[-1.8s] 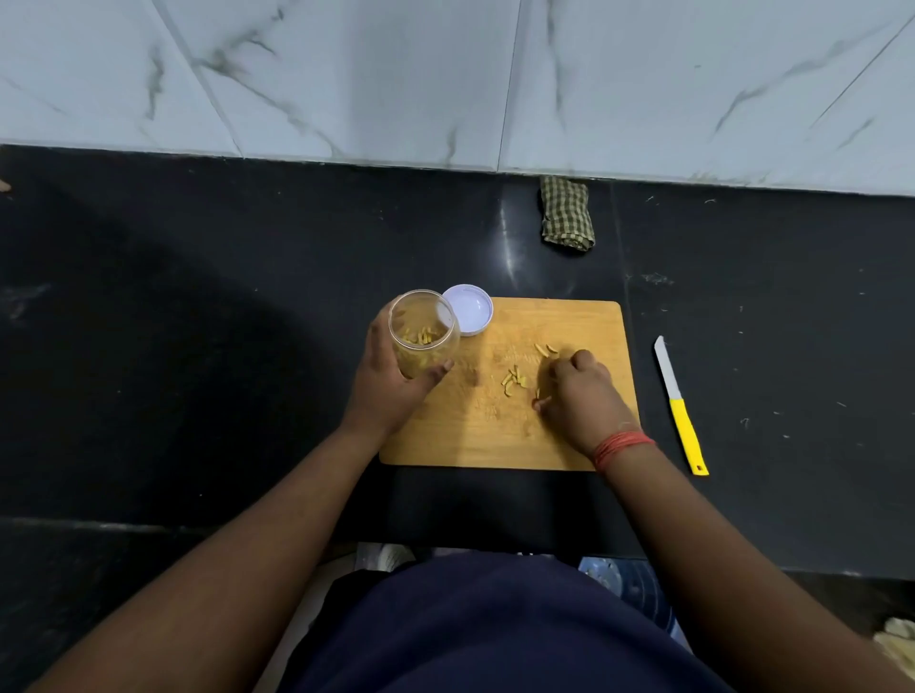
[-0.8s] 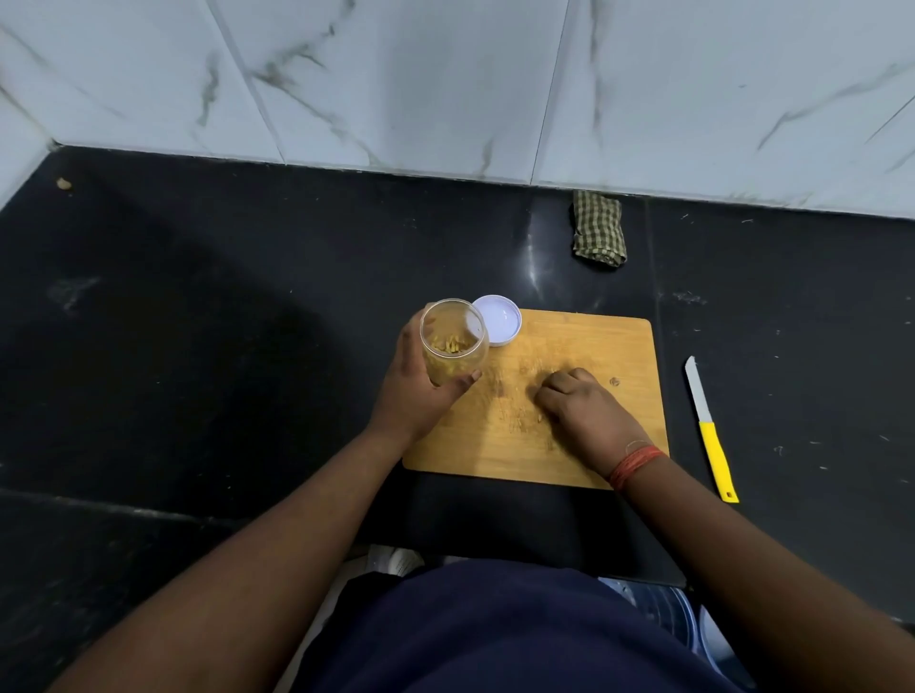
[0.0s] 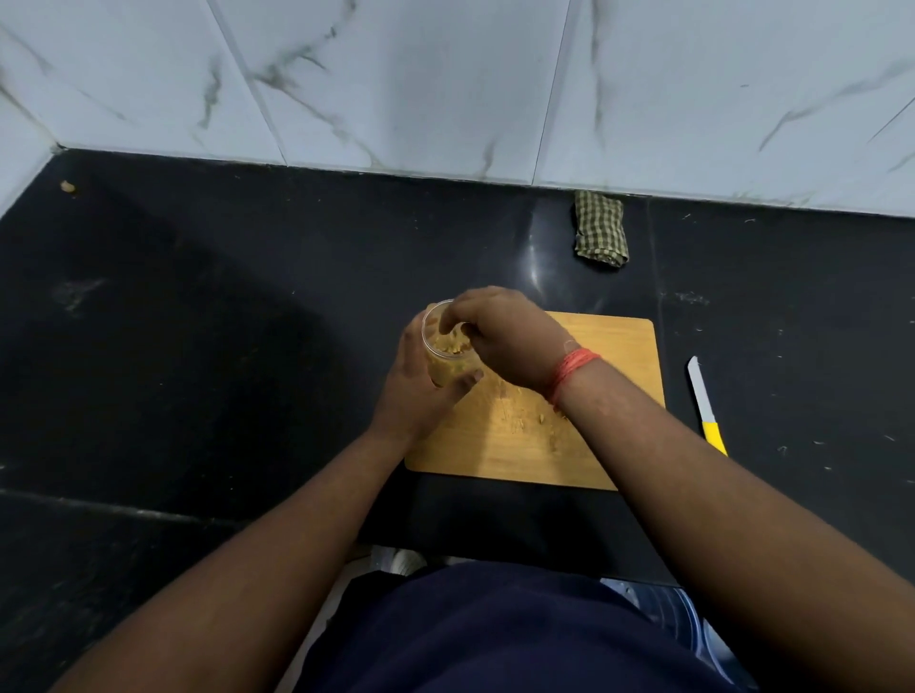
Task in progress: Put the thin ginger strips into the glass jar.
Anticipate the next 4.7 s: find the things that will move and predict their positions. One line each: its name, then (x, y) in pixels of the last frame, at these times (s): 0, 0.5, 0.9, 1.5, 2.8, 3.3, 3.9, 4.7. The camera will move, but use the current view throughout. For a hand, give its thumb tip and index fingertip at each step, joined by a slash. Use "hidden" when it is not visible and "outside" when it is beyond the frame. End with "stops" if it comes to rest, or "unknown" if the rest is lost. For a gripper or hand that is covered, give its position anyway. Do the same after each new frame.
right hand: (469, 321)/(440, 320) (569, 401)/(568, 387) (546, 420)/(534, 388) (554, 434)/(535, 421) (497, 345)/(482, 298) (519, 447)/(517, 444) (524, 416)/(525, 416) (502, 321)/(502, 295)

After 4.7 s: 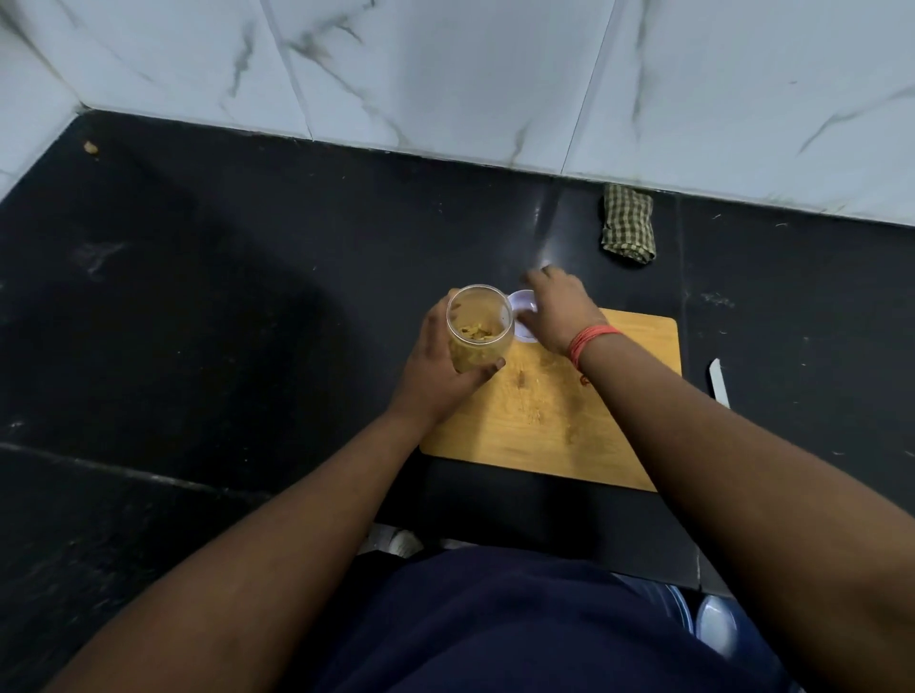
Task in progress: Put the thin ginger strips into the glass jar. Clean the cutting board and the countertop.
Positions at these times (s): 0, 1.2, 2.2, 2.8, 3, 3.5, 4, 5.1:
clear glass jar: (479, 330) (470, 347) (461, 346) (476, 349) (483, 346) (502, 239) (515, 193) (515, 196)
white round jar lid: (525, 310) (474, 318) (467, 311) (479, 313) (486, 310) (506, 207) (521, 158) (522, 161)
thin ginger strips: (476, 334) hidden hidden hidden hidden (501, 253) (510, 204) (511, 213)
left hand: (502, 360)/(452, 293) (500, 358)/(452, 292) (504, 355)/(454, 292) (461, 361)/(434, 322) (465, 351)/(448, 319) (499, 258)/(479, 221) (517, 212)/(490, 172) (613, 412)/(602, 357)
right hand: (525, 311)/(526, 284) (496, 337)/(436, 289) (451, 333)/(471, 271) (503, 343)/(517, 313) (503, 353)/(515, 319) (524, 265)/(535, 230) (525, 218)/(547, 184) (723, 451)/(749, 436)

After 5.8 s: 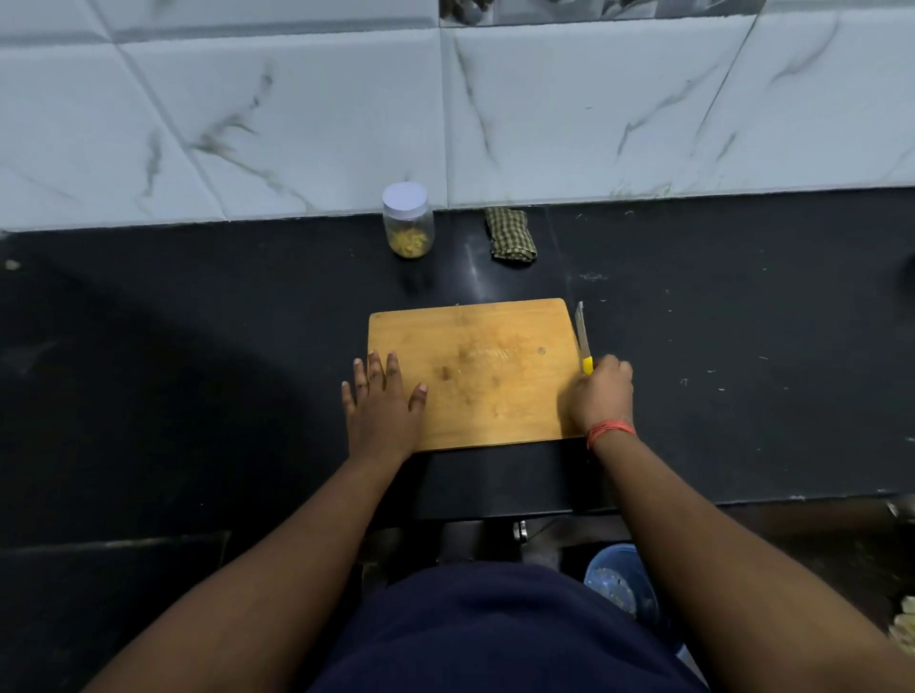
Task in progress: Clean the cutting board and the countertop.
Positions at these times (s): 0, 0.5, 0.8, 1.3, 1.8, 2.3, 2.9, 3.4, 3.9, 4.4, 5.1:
wooden cutting board: (478, 374) (475, 374) (477, 370) (506, 374) (721, 515) outside (693, 670) (612, 626) (604, 621) (605, 628) (612, 629)
yellow-handled knife: (588, 364) (577, 376) (576, 381) (563, 388) (763, 610) outside outside (674, 679) (676, 653) (662, 653) (669, 659)
left hand: (420, 383)/(385, 352) (386, 366)/(352, 356) (373, 360)/(382, 366) (403, 355)/(418, 362) (598, 448)/(609, 458) (752, 642)/(766, 654) (618, 657)/(616, 637) (573, 645)/(564, 607) (577, 642)/(570, 605) (585, 647)/(580, 611) (595, 645)/(595, 616)
right hand: (594, 381)/(594, 373) (594, 381)/(599, 370) (589, 388)/(603, 371) (610, 401)/(612, 382) (721, 580)/(736, 564) outside outside outside/(638, 676) (648, 666)/(644, 647) (636, 662)/(635, 648) (638, 667)/(636, 652)

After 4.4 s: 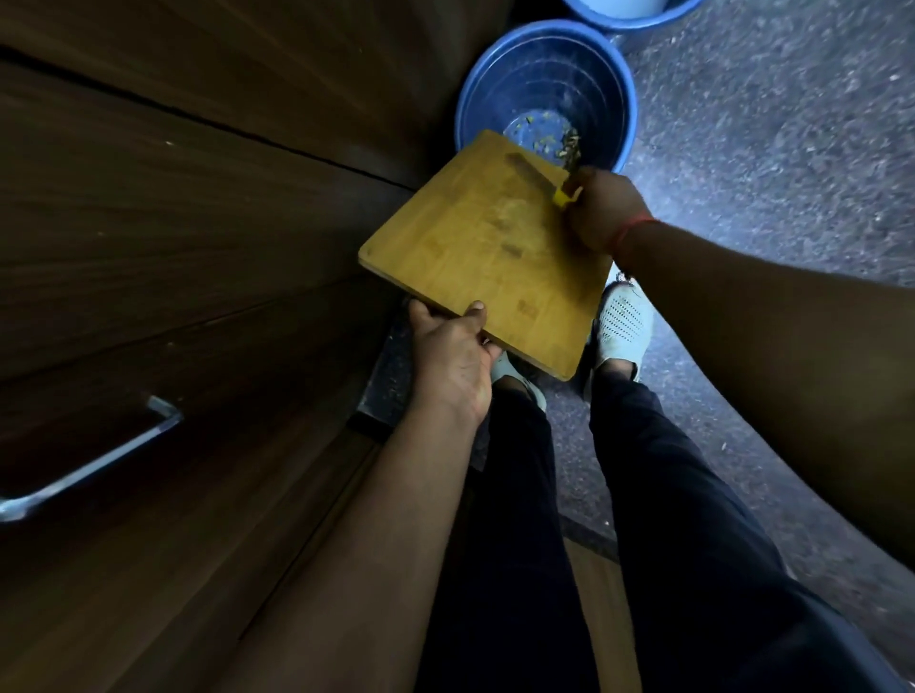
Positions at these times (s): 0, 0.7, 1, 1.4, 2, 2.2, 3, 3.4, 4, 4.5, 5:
wooden cutting board: (496, 247) (499, 241) (489, 236) (491, 237) (512, 221) (507, 185) hidden hidden outside outside outside
yellow-handled knife: (560, 197) (568, 197) (599, 241) (562, 231) (698, 169) outside hidden hidden hidden hidden hidden
left hand: (488, 311)/(450, 275) (494, 295)/(462, 263) (484, 294)/(448, 262) (487, 294)/(452, 261) (437, 313)/(410, 249) (261, 433)/(198, 294) unknown
right hand: (581, 207)/(570, 192) (584, 215)/(571, 198) (604, 248)/(598, 239) (569, 238)/(554, 227) (663, 196)/(657, 197) (703, 195)/(706, 177) unknown

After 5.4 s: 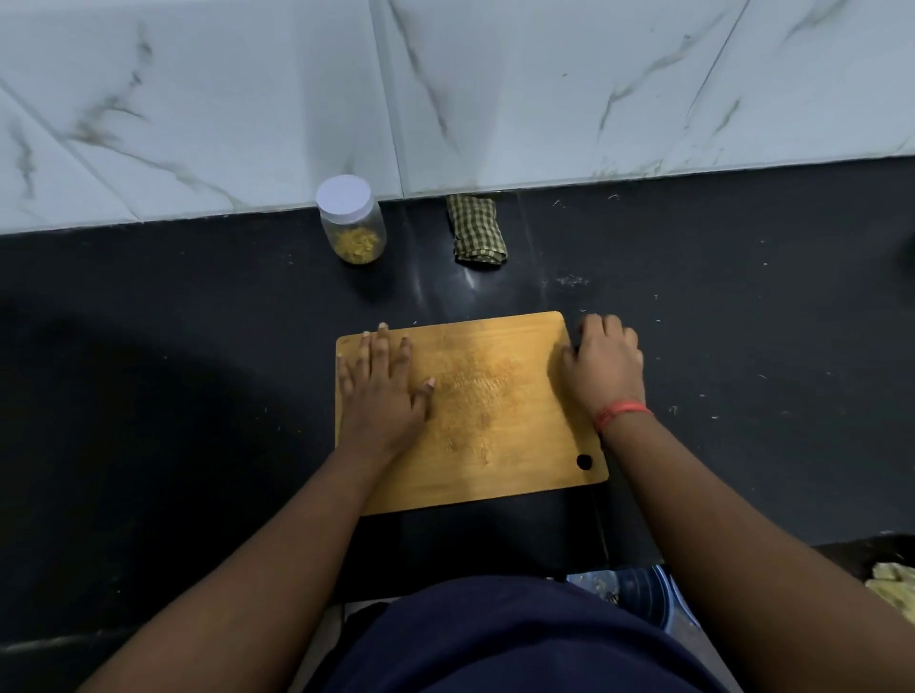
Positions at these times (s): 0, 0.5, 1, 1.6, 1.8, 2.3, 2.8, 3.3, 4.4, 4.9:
yellow-handled knife: (626, 394) (618, 390) (609, 386) stops
green checkered cloth: (476, 230) (469, 216) (478, 207) (506, 351) (483, 427) (496, 346) (501, 306) (473, 429) (441, 472) (453, 424)
right hand: (570, 341)/(583, 331) (462, 249)/(474, 217) (494, 228)/(484, 203) (512, 364)/(517, 326) (501, 441)/(489, 398) (522, 359)/(500, 329) (528, 319)/(507, 294) (507, 434)/(475, 410) (479, 476)/(439, 458) (486, 438)/(451, 412)

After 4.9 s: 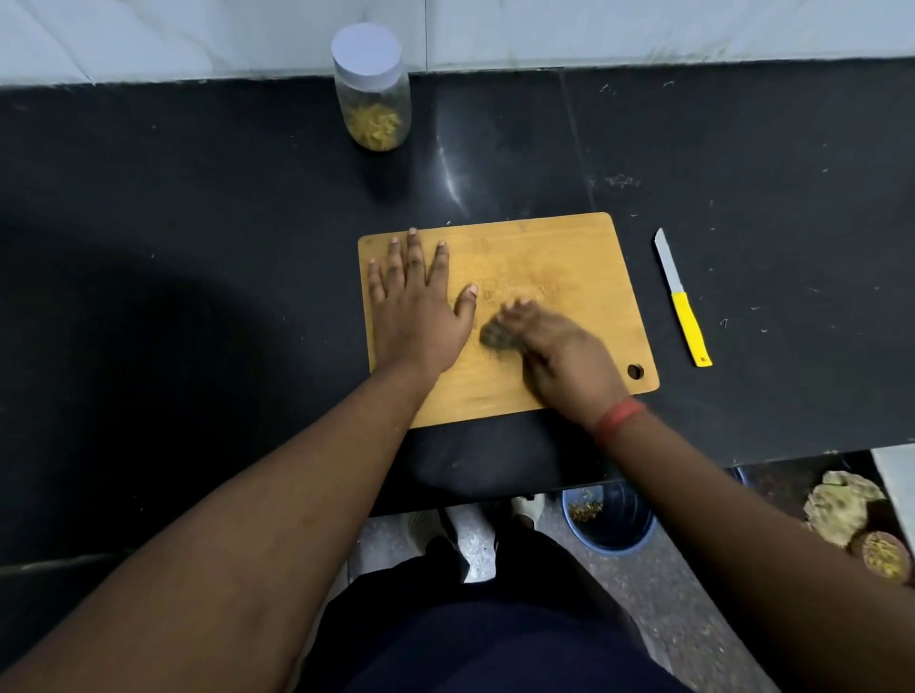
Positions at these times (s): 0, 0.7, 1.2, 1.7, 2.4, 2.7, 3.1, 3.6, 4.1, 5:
green checkered cloth: (499, 334) (484, 225) (468, 266) (436, 403) (401, 411) (385, 236) (382, 331) (407, 296) (377, 380) (399, 365)
left hand: (468, 285)/(433, 244) (418, 293)/(394, 246) (417, 296)/(395, 249) (411, 295)/(395, 250) (370, 312)/(358, 270) (358, 312)/(352, 268) (358, 318)/(353, 273) stops
right hand: (536, 349)/(499, 321) (507, 238)/(482, 210) (499, 277)/(473, 245) (478, 414)/(433, 398) (437, 424)/(397, 423) (426, 249)/(396, 221) (421, 353)/(372, 335) (436, 315)/(411, 281) (424, 391)/(380, 382) (428, 392)/(395, 372)

